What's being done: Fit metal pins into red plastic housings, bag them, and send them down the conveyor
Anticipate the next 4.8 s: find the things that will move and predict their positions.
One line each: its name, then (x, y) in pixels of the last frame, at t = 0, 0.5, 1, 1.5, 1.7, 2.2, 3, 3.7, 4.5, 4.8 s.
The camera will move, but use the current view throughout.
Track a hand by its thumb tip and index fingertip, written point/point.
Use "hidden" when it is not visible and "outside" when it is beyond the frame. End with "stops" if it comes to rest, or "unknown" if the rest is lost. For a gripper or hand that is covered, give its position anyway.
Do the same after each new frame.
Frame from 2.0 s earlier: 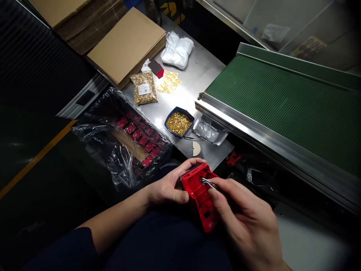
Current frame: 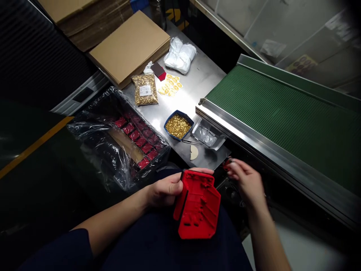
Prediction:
red plastic housing: (198, 205) (184, 177) (193, 189) (195, 206) (192, 206) (190, 206) (191, 206) (191, 206) (189, 207) (201, 187)
small metal clippers: (228, 163) (210, 160) (211, 157) (223, 161) (221, 164) (228, 170) (244, 173) (222, 165) (245, 170) (242, 172)
left hand: (184, 187)/(210, 172) (177, 161)/(193, 166) (184, 173)/(209, 172) (185, 184)/(216, 200) (184, 183)/(215, 202) (182, 183)/(213, 201) (182, 180)/(214, 195) (183, 182)/(214, 197) (184, 185)/(209, 192) (210, 203)/(206, 167)
right hand: (231, 166)/(229, 163) (208, 161)/(210, 160) (210, 157)/(210, 157) (219, 164)/(212, 170) (219, 167)/(213, 173) (224, 172)/(216, 176) (238, 174)/(229, 177) (223, 170)/(213, 174) (239, 174)/(232, 178) (234, 182)/(231, 168)

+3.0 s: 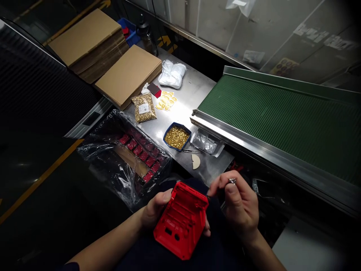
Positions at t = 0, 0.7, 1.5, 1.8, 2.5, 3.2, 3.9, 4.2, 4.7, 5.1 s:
red plastic housing: (181, 220) (182, 220) (181, 221) (190, 200) (187, 192) (164, 249) (161, 253) (162, 252) stops
small metal clippers: (232, 181) (209, 176) (238, 178) (231, 181) (204, 191) (214, 211) (208, 223) (209, 225) (209, 225) (237, 198)
left hand: (171, 195)/(207, 206) (172, 196)/(207, 209) (172, 200)/(202, 204) (194, 216)/(197, 179) (204, 215)/(194, 173) (170, 210)/(167, 233) (174, 225)/(170, 252) (174, 224)/(169, 242) (174, 227)/(171, 242) (174, 224)/(165, 231)
right hand: (225, 183)/(218, 187) (210, 181)/(202, 185) (231, 182)/(227, 187) (223, 192)/(221, 177) (208, 200)/(202, 190) (218, 223)/(212, 211) (211, 242)/(205, 225) (213, 244)/(208, 226) (214, 243)/(207, 225) (233, 204)/(227, 198)

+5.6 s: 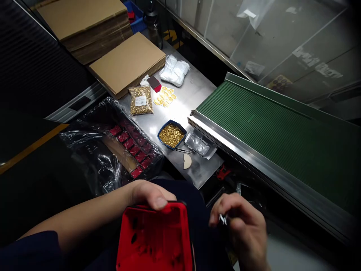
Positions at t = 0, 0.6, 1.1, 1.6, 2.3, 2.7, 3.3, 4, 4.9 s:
red plastic housing: (155, 237) (173, 175) (174, 173) (187, 172) (198, 201) (176, 188) (171, 185) (167, 188) (167, 190)
small metal clippers: (223, 220) (201, 163) stops
cream half-round pad: (187, 161) (187, 161) (187, 163) (205, 169) (210, 170) (203, 144) (208, 187) (197, 201) (176, 194)
left hand: (160, 207)/(179, 233) (170, 164)/(178, 167) (172, 161)/(178, 163) (190, 189)/(186, 155) (183, 156)/(194, 177) (164, 178)/(184, 176) (162, 181)/(177, 160) (161, 184)/(168, 163) (162, 193)/(172, 167)
right hand: (227, 214)/(215, 207) (198, 165)/(199, 162) (185, 162)/(186, 163) (195, 172)/(194, 162) (207, 184)/(201, 178) (197, 154)/(190, 147) (209, 179)/(202, 179) (192, 206)/(190, 200) (180, 206)/(178, 206)

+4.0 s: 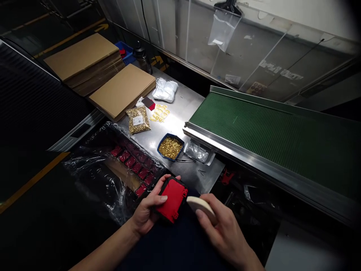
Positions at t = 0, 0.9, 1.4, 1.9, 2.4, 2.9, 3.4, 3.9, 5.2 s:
red plastic housing: (172, 199) (172, 201) (171, 200) (171, 201) (172, 202) (171, 201) (170, 203) (170, 206) (167, 205)
cream half-round pad: (202, 208) (181, 205) (177, 199) (175, 205) (176, 208) (175, 207) (175, 209) (179, 217) (186, 212)
left hand: (166, 196)/(170, 175) (167, 205)/(174, 178) (167, 205)/(174, 177) (166, 207)/(173, 180) (166, 209)/(173, 181) (166, 208)/(173, 180) (165, 210)/(172, 182) (165, 210)/(173, 183) (163, 206)/(171, 182)
right hand: (197, 214)/(195, 207) (186, 216)/(184, 216) (184, 211)/(182, 210) (185, 215)/(183, 218) (186, 217)/(185, 219) (186, 219)/(184, 220) (185, 217)/(183, 218) (186, 221)/(186, 225) (192, 221)/(190, 222)

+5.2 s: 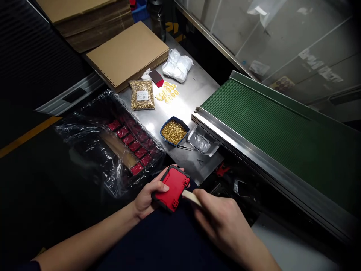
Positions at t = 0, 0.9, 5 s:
red plastic housing: (172, 188) (174, 188) (181, 158)
cream half-round pad: (192, 198) (196, 171) (193, 164)
left hand: (168, 189)/(177, 166) (175, 191)/(178, 166) (182, 154)/(182, 151)
right hand: (198, 207)/(196, 208) (199, 168)/(199, 169) (204, 187)/(204, 189)

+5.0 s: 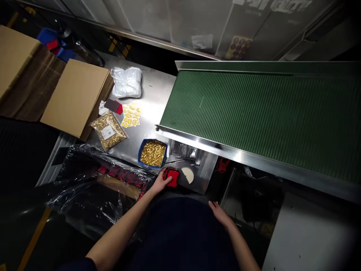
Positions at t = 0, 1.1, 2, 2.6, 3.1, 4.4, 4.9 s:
red plastic housing: (171, 178) (168, 181) (168, 181) (168, 181) (169, 178) (187, 194) (197, 194)
small clear plastic bag: hidden (178, 154) (176, 174) (168, 192) (163, 198) (181, 189) (192, 189)
left hand: (170, 174)/(170, 169) (178, 158)/(178, 155) (177, 170)/(178, 171) (163, 193)/(162, 196) (158, 199)/(160, 203) (183, 196)/(181, 193) (198, 201)/(195, 200)
right hand: (207, 198)/(209, 199) (180, 150)/(182, 150) (183, 171)/(186, 174) (176, 185)/(177, 177) (170, 176)/(174, 169) (186, 196)/(193, 188) (197, 192)/(203, 190)

